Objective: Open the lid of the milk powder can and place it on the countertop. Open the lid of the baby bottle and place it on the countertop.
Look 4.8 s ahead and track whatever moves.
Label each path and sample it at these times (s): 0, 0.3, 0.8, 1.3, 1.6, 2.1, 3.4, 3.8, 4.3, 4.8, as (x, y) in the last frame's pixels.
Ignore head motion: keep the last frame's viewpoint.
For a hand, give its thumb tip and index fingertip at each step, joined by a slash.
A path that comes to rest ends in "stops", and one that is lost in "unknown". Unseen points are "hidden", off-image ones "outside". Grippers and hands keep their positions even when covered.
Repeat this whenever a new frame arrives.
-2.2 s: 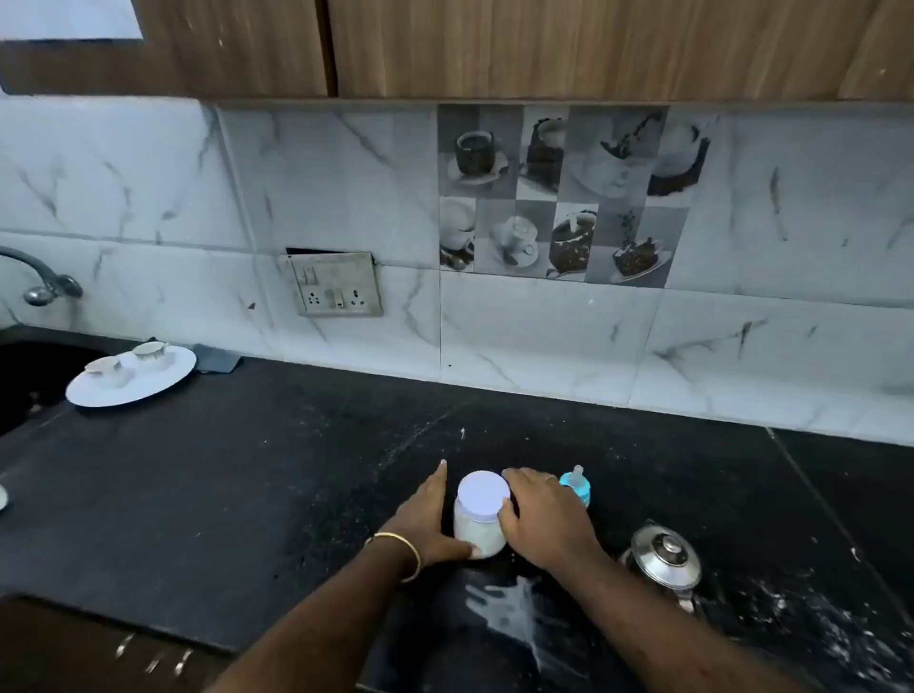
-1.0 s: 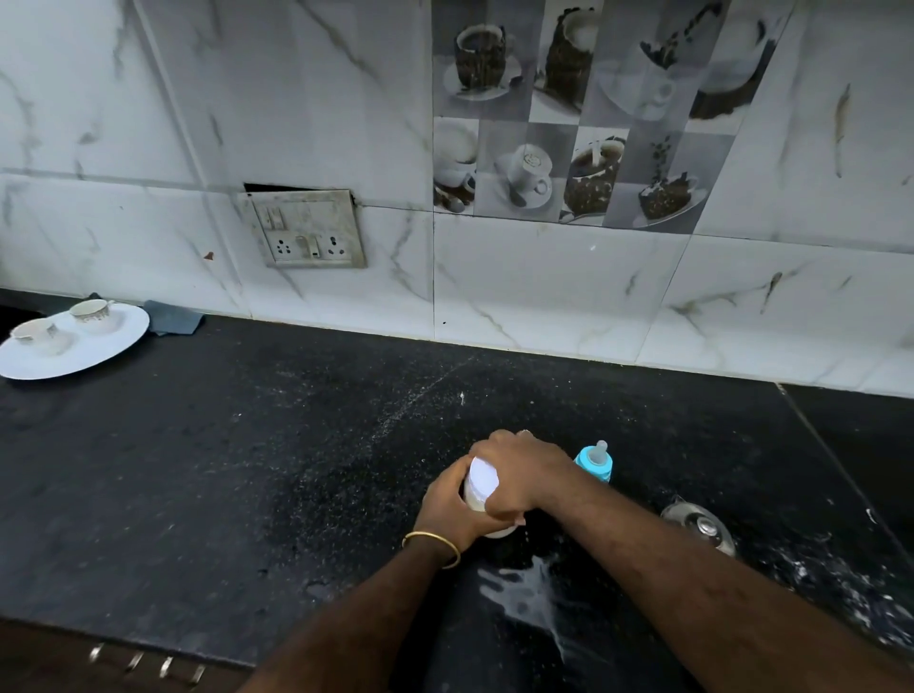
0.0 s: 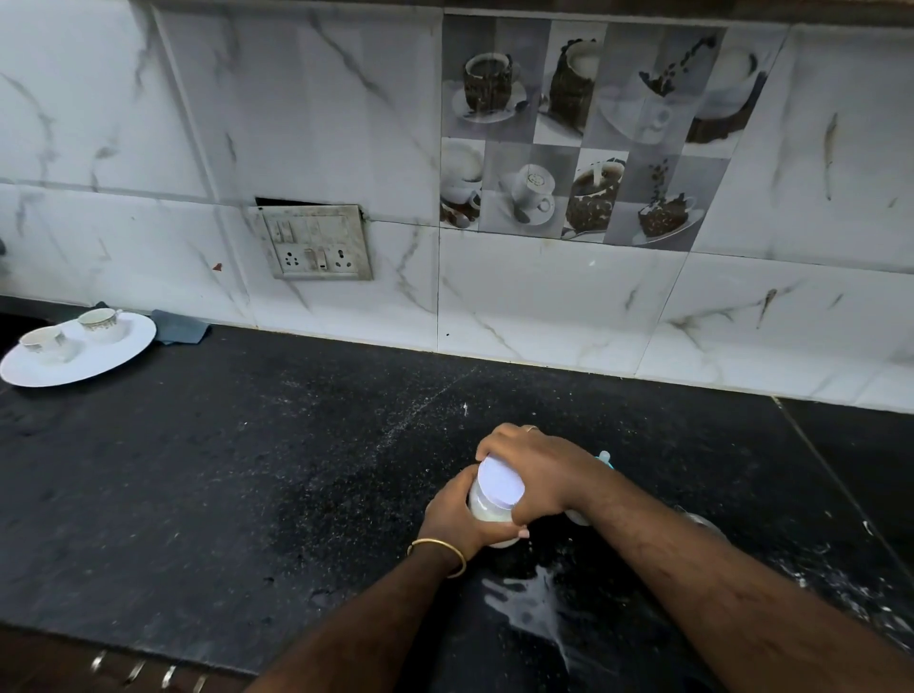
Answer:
lavender round jar lid: (500, 480) (502, 449) (456, 477) (447, 573) stops
clear baby bottle: (578, 514) (578, 514) (578, 514) (578, 514) (578, 514) (601, 501) (614, 502) (613, 512) (601, 531) (553, 560)
blue bottle cap with nipple: (604, 459) (604, 459) (604, 459) (604, 459) (604, 459) (612, 464) (630, 467) (637, 475) (628, 480) (609, 499)
left hand: (532, 536)/(498, 475) (524, 536)/(473, 430) (466, 529)/(453, 453) (461, 624)/(442, 541) (487, 600)/(437, 512) (589, 505)/(564, 463) (653, 524)/(624, 486) (655, 534)/(620, 494) (639, 561)/(596, 520) (592, 592)/(548, 547)
right hand: (517, 520)/(480, 461) (504, 478)/(491, 421) (472, 486)/(477, 438) (531, 478)/(537, 444) (593, 473)/(623, 431) (589, 478)/(611, 468) (618, 485)/(614, 462) (644, 505)/(614, 473) (629, 509)/(605, 468) (611, 523)/(578, 479)

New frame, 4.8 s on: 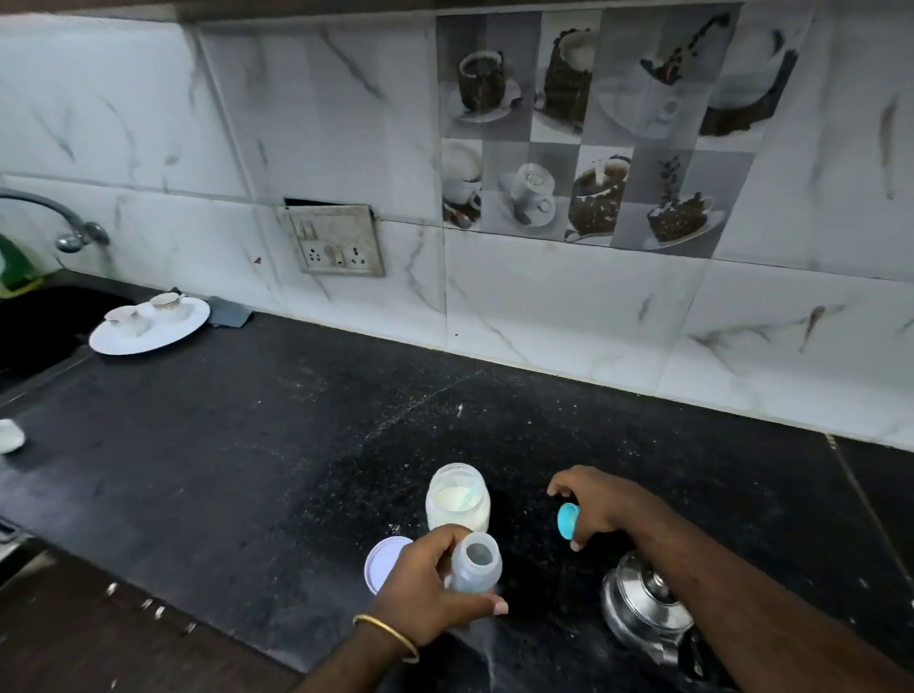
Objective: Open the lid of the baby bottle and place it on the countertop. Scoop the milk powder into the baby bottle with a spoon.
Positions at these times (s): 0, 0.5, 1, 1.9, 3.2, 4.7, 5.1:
clear baby bottle: (474, 572) (401, 538) (373, 511) (359, 486) (366, 488) (384, 469) (385, 467)
blue bottle cap with nipple: (570, 520) hidden hidden (521, 515) stops
left hand: (505, 612)/(477, 558) (437, 578)/(428, 526) (413, 551)/(402, 507) (400, 518)/(384, 478) (404, 523)/(392, 478) (417, 506)/(407, 462) (421, 502)/(410, 459)
right hand: (572, 547)/(549, 495) (461, 485)/(459, 472) (464, 480)/(465, 477) (472, 464)/(485, 482) (483, 464)/(487, 480) (488, 464)/(492, 477) (491, 468)/(495, 485)

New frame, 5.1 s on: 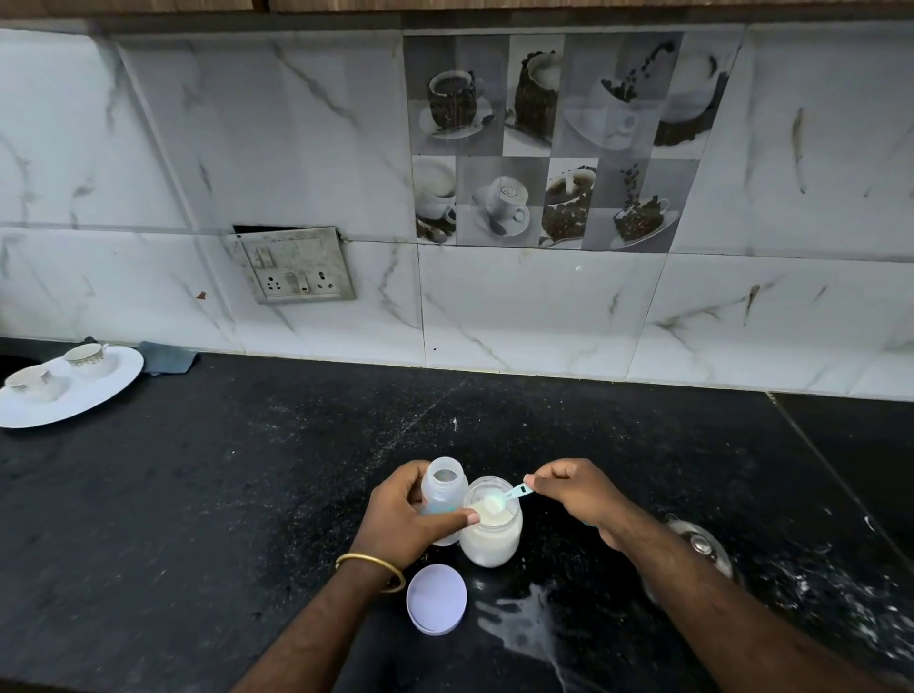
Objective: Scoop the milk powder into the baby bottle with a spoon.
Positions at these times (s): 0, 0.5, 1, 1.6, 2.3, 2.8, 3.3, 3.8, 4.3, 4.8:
clear baby bottle: (444, 494) (443, 493) (443, 486) (482, 458) (507, 453) (505, 454) (503, 455) (497, 459) (489, 461) (480, 459)
small pale green scoop: (506, 497) (503, 493) (509, 493) (532, 416) (521, 420) (520, 423) (517, 429) (526, 420) (507, 428) (528, 420)
left hand: (474, 523)/(449, 481) (473, 523)/(448, 480) (473, 514)/(449, 472) (513, 487)/(487, 444) (543, 473)/(513, 437) (539, 475)/(511, 439) (537, 478)/(510, 441) (530, 485)/(504, 443) (524, 483)/(497, 446) (510, 485)/(485, 443)
right hand: (524, 475)/(529, 492) (525, 478)/(527, 489) (532, 475)/(531, 486) (563, 402)/(561, 413) (552, 425)/(546, 422) (548, 431)/(542, 427) (545, 434)/(539, 430) (560, 420)/(557, 431) (536, 437)/(527, 436) (560, 426)/(555, 436)

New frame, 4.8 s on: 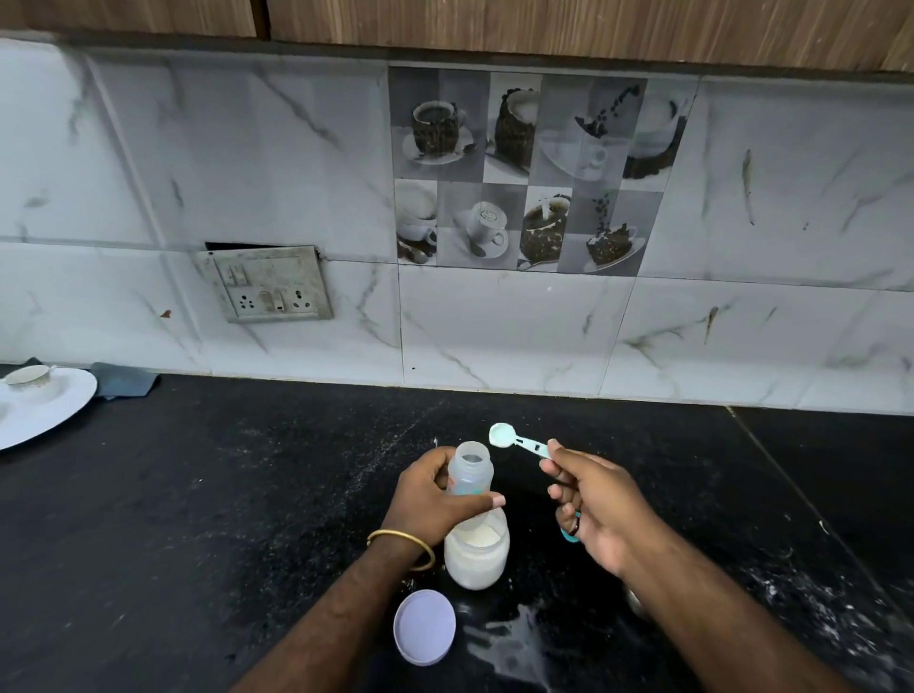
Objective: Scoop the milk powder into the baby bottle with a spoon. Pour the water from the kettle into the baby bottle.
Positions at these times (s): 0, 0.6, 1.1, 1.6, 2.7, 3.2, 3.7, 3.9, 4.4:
clear baby bottle: (470, 479) (454, 480) (576, 530) (581, 564) (590, 564) (594, 536) (605, 527) (608, 530) (611, 533)
small pale green scoop: (514, 439) (485, 524) stops
small steel kettle: (637, 600) (637, 600) (637, 600) (637, 600) (637, 600) (680, 557) (697, 531) (693, 522) (690, 509)
left hand: (501, 504)/(474, 463) (486, 508)/(460, 470) (602, 559)/(576, 509) (600, 595)/(585, 538) (620, 592)/(593, 553) (617, 565)/(595, 516) (630, 553)/(607, 511) (630, 558)/(609, 517) (637, 563)/(612, 519)
right hand: (548, 444)/(543, 453) (487, 524)/(489, 521) (625, 515)/(624, 492) (703, 561)/(704, 541) (699, 591)/(679, 615) (721, 554)/(721, 592) (713, 506)/(755, 543) (697, 490)/(744, 521) (661, 478)/(724, 485)

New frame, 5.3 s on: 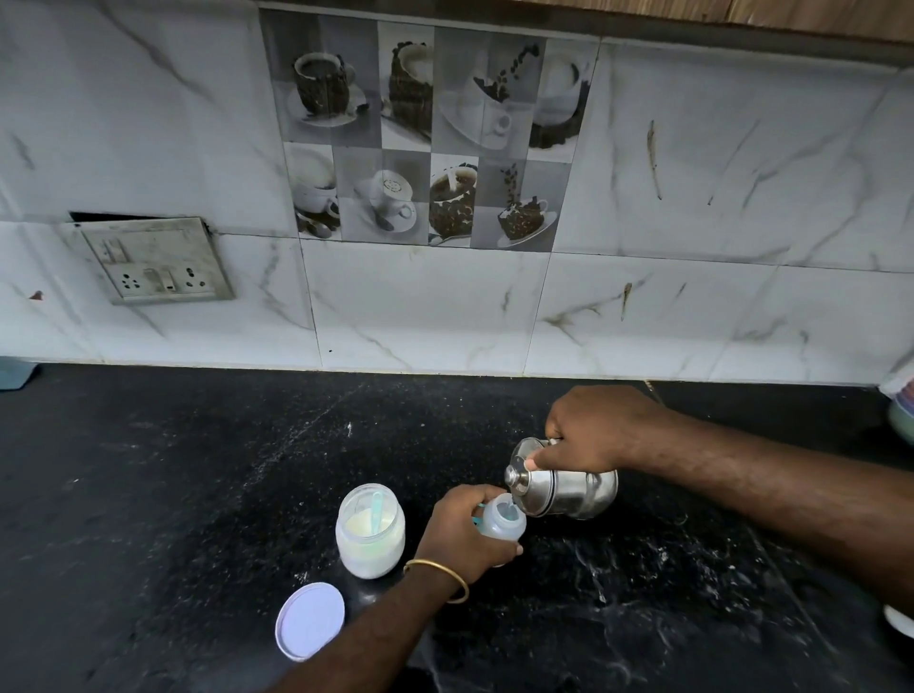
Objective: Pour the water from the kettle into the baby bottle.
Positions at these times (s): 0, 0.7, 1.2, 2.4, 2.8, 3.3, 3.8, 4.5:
small steel kettle: (563, 483) (562, 480) (557, 481) (533, 473) (526, 474) stops
right hand: (525, 453)/(582, 448) (524, 455)/(566, 451) (520, 462)/(555, 452) (511, 461)/(545, 447) (508, 469)/(542, 452) (511, 466)/(541, 453) (520, 462)/(547, 453) (525, 462)/(545, 454)

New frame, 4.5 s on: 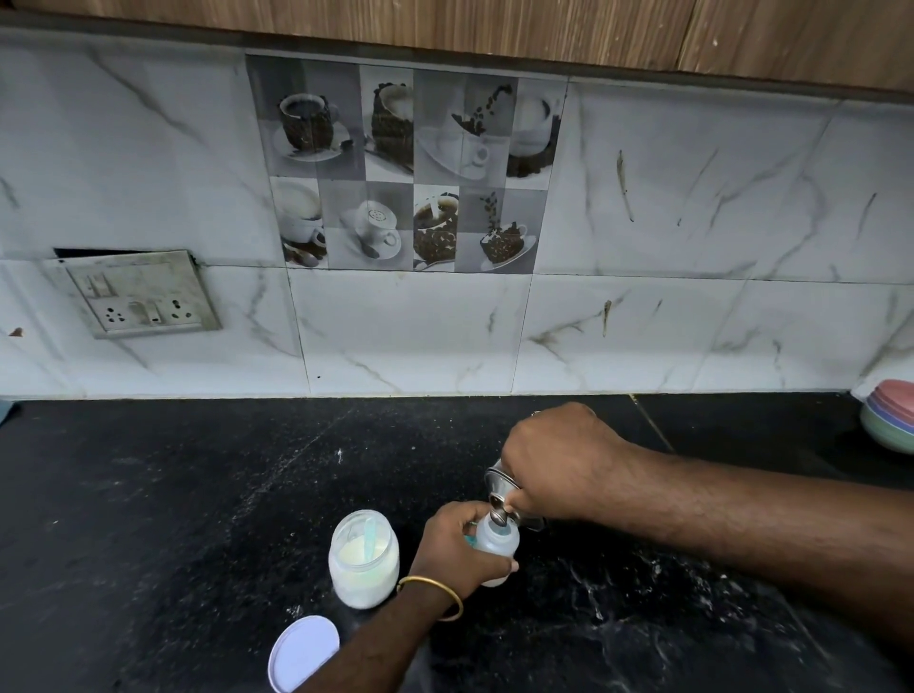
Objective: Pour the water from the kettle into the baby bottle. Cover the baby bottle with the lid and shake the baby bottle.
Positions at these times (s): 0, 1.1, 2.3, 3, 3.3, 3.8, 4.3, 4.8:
clear baby bottle: (496, 542) (498, 540) (487, 552) (476, 548) (472, 546) (473, 537) (482, 530) (483, 541)
blue bottle cap with nipple: (470, 540) (470, 540) (470, 540) (470, 540) (484, 513) (488, 492) (539, 480) (502, 507)
small steel kettle: (513, 493) (517, 492) (572, 539) (571, 553) stops
left hand: (519, 572)/(503, 522) (522, 570)/(507, 520) (508, 584)/(489, 540) (499, 577)/(474, 530) (492, 574)/(471, 531) (495, 561)/(475, 518) (505, 553)/(478, 509) (511, 558)/(482, 510)
right hand: (515, 480)/(535, 471) (512, 485)/(535, 473) (602, 532)/(608, 571) (551, 504)/(566, 471) (493, 538)/(460, 490) (480, 521)/(466, 488) (522, 507)/(517, 467) (507, 524)/(469, 497)

